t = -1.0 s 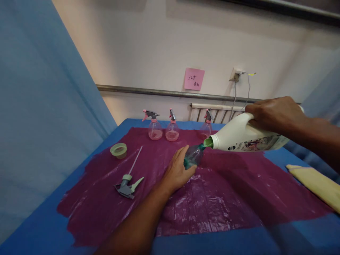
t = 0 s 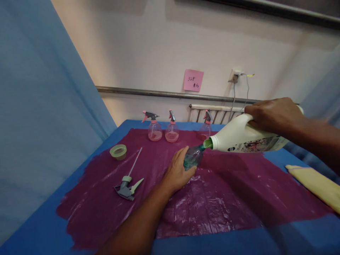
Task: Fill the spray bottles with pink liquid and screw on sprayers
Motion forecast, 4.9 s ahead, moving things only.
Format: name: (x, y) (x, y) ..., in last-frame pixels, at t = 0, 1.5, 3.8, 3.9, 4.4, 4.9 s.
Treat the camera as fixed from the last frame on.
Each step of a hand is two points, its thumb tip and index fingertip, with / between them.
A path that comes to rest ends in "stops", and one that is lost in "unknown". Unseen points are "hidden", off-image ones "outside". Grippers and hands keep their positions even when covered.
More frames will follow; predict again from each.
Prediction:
white detergent jug: (249, 136) (245, 146) (254, 144) stops
teal spray bottle: (193, 157) (186, 157) (188, 162) stops
gray and green sprayer head: (125, 188) (125, 188) (185, 128) (225, 112) (200, 126) (194, 145)
right hand: (249, 118)/(251, 119) (256, 141)/(251, 140) (183, 132)/(183, 120) (211, 116)/(214, 107) (194, 127)/(196, 125) (191, 149)/(189, 143)

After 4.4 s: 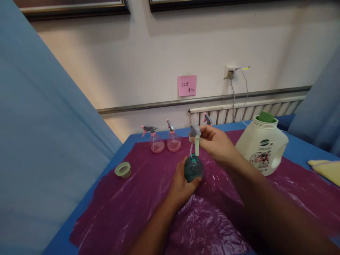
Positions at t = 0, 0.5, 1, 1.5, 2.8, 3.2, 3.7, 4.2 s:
gray and green sprayer head: (195, 136) (195, 155) (193, 155) (191, 153) stops
right hand: (188, 140)/(191, 135) (192, 160)/(189, 153) (191, 158)/(193, 152) (191, 158)/(190, 153) (193, 157)/(192, 144) (193, 158)/(191, 150) (195, 159)/(191, 151) (190, 160)/(195, 149)

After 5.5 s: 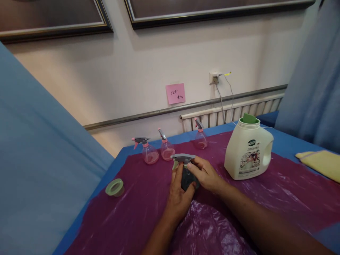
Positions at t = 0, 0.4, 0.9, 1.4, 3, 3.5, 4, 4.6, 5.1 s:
teal spray bottle: (189, 178) (188, 179) (188, 179) (189, 177) (186, 149) stops
gray and green sprayer head: (183, 160) (185, 157) (185, 157) (186, 157) (184, 132) stops
clear pink spray bottle: (200, 140) (200, 140) (200, 140) (200, 140) hidden hidden (202, 141) (202, 142) (195, 166)
gray and pink sprayer head: (199, 125) (199, 125) (199, 125) (199, 125) (199, 125) (199, 125) (199, 125) (200, 126) (192, 143)
left hand: (191, 183)/(182, 162) (193, 181)/(182, 160) (193, 182)/(181, 160) (195, 184)/(181, 162) (184, 180)/(187, 176) (183, 180)/(188, 176) (180, 179)/(184, 172) (180, 178)/(185, 172) (188, 179)/(177, 164)
right hand: (187, 165)/(183, 164) (184, 167)/(185, 160) (186, 166)/(183, 161) (186, 167)/(184, 163) (180, 139)/(184, 137) (189, 136)/(190, 130) (203, 129)/(203, 127) (200, 125)/(203, 127) (197, 144)/(201, 141)

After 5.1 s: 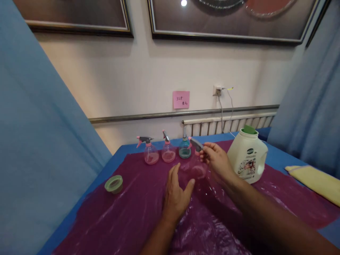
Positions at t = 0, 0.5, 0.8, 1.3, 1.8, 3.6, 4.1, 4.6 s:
clear pink spray bottle: (197, 167) (192, 180) (194, 185) (194, 186) (193, 183) hidden hidden (189, 175)
gray and pink sprayer head: (197, 145) (188, 161) (196, 164) (193, 168) (198, 169) (131, 241) (133, 222) (133, 222)
left hand: (189, 179)/(179, 164) (193, 186)/(186, 170) (199, 192)/(194, 173) (198, 191)/(195, 173) (198, 189)/(194, 172) unknown
right hand: (202, 146)/(205, 144) (203, 169)/(202, 164) (195, 175)/(197, 170) (194, 176)/(196, 167) (196, 174)/(194, 169) (141, 220)/(138, 224) (148, 213)/(131, 208) (272, 157)/(275, 148)

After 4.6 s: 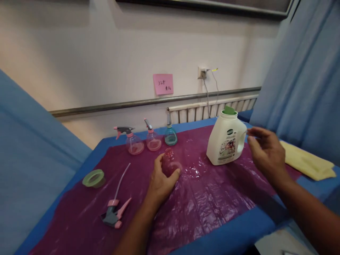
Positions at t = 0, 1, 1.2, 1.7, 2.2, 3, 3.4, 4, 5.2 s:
white detergent jug: (226, 139) (229, 136) (229, 134) (226, 141) (225, 140) (225, 135) (224, 134) stops
clear pink spray bottle: (171, 164) (176, 165) (176, 167) (179, 166) stops
left hand: (177, 170)/(164, 156) (181, 176)/(169, 158) (181, 176)/(170, 157) (182, 175)/(172, 156) (183, 176)/(174, 156) stops
right hand: (246, 139)/(250, 131) (238, 129)/(236, 129) (239, 124)/(237, 124) (229, 126)/(232, 125) (226, 124)/(230, 122) (226, 119)/(230, 117) (225, 118)/(230, 115) (224, 117)/(228, 114) (223, 116)/(228, 113)

